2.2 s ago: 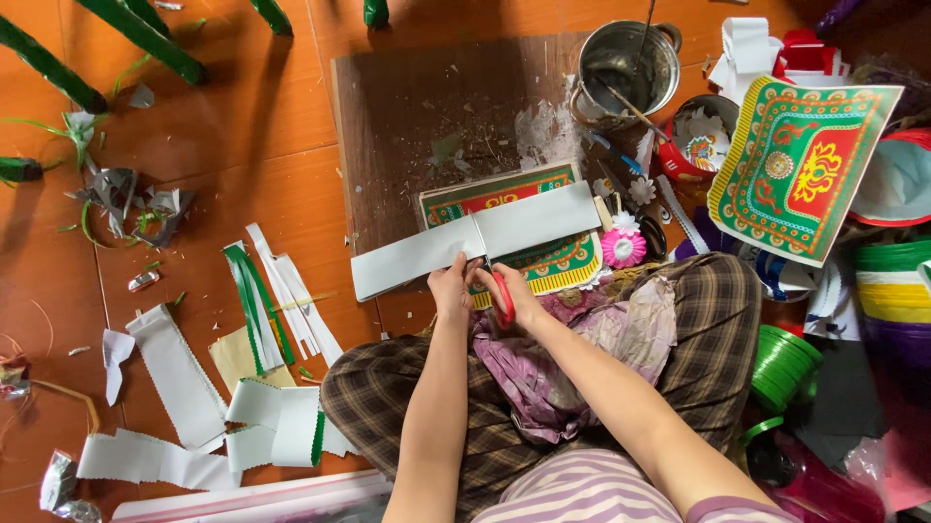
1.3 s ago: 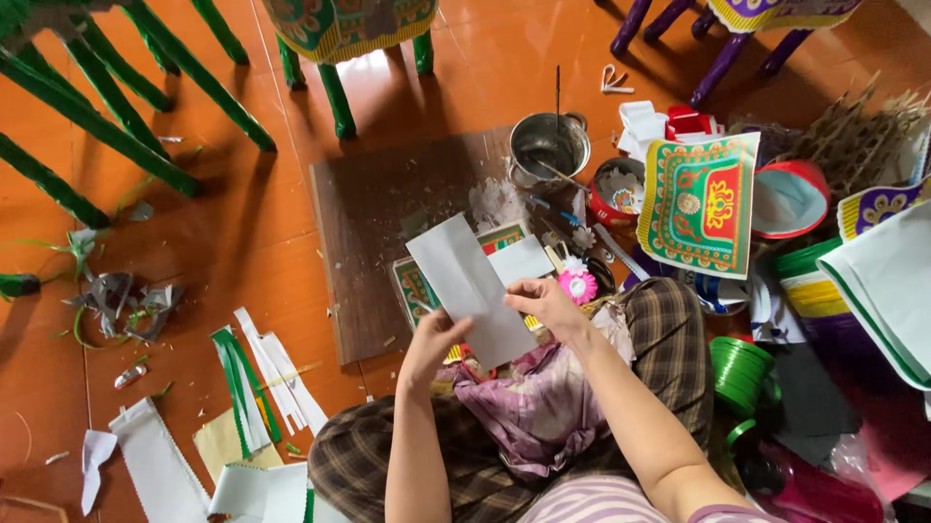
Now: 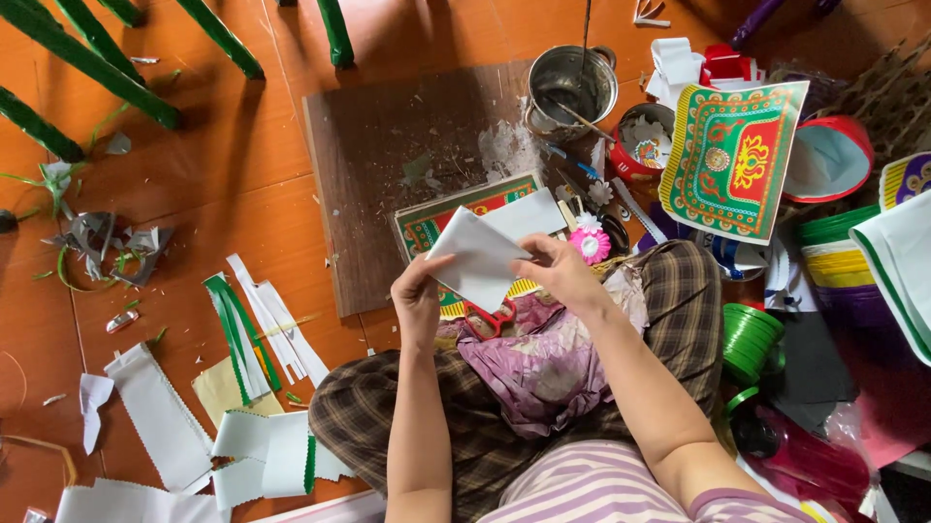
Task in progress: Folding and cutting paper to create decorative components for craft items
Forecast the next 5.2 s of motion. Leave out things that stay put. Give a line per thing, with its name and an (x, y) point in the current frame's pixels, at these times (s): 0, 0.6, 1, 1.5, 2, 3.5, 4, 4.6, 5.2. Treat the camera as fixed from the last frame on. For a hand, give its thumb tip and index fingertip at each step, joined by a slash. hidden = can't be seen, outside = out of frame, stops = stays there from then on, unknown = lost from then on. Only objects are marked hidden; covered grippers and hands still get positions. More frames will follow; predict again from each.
folded white paper piece: (477, 259) (501, 269) (496, 273) (500, 277) (509, 278) (517, 251) (498, 228) (355, 252) (358, 250)
white paper strip: (525, 216) (525, 216) (525, 216) (525, 216) (525, 216) (525, 216) (525, 216) (480, 238) (490, 218)
left hand: (441, 271)/(458, 260) (470, 277)/(466, 266) (454, 267)/(457, 254) (463, 266)/(461, 259) (475, 265)/(472, 260) (488, 273)/(489, 287) (466, 261)/(473, 245) (354, 269)/(333, 271) (351, 262)/(337, 267)
right hand: (510, 267)/(511, 246) (522, 251)/(528, 243) (520, 250)/(532, 213) (520, 246)/(528, 207) (522, 237)/(521, 243) (553, 220)/(546, 229) (524, 214)/(507, 239) (488, 270)/(483, 259) (485, 239)/(473, 229)

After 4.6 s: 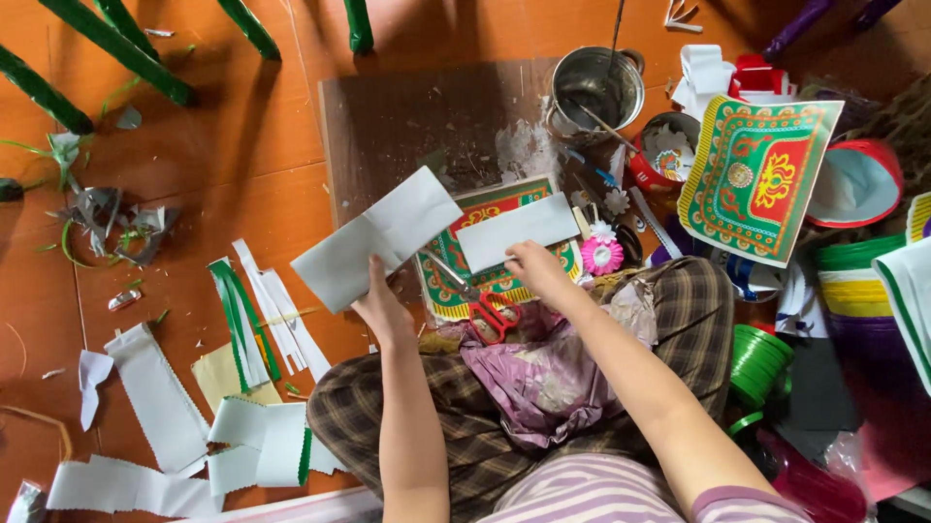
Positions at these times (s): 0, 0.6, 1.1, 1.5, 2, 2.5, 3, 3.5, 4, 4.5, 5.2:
folded white paper piece: (377, 238) (380, 236) (461, 273) (432, 243) (397, 231) stops
white paper strip: (516, 231) (520, 212) (511, 214) (475, 296) (737, 158) outside outside stops
left hand: (376, 255)/(352, 257) (372, 248)/(357, 252) (458, 262)/(459, 265) (422, 251)/(420, 254) (391, 252)/(398, 253) stops
right hand: (509, 264)/(504, 253) (507, 232)/(495, 221) (507, 251)/(491, 224) (484, 296)/(483, 279) (691, 235)/(691, 228) (903, 293)/(908, 293) (527, 269)/(523, 259) (481, 316)/(478, 286) (480, 317)/(472, 277) stops

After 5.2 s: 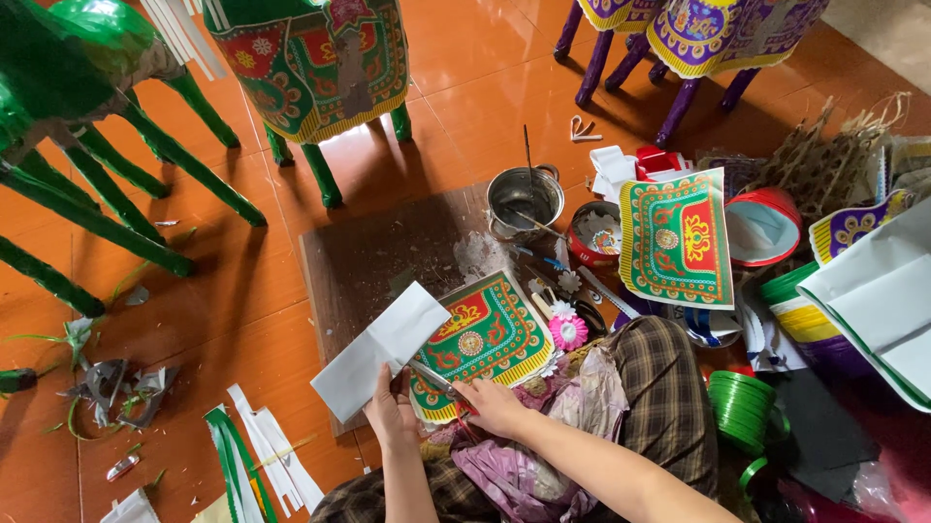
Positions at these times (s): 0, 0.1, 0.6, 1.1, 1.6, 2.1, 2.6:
red-handled scissors: (452, 392) (453, 391) (452, 390) (452, 391) (451, 389) (468, 384) (447, 423)
right hand: (470, 418)/(455, 382) (470, 418)/(455, 382) (469, 417)/(456, 381) (469, 417)/(456, 381) (469, 410)/(455, 379) (465, 399)/(465, 382) (482, 436)/(471, 433)

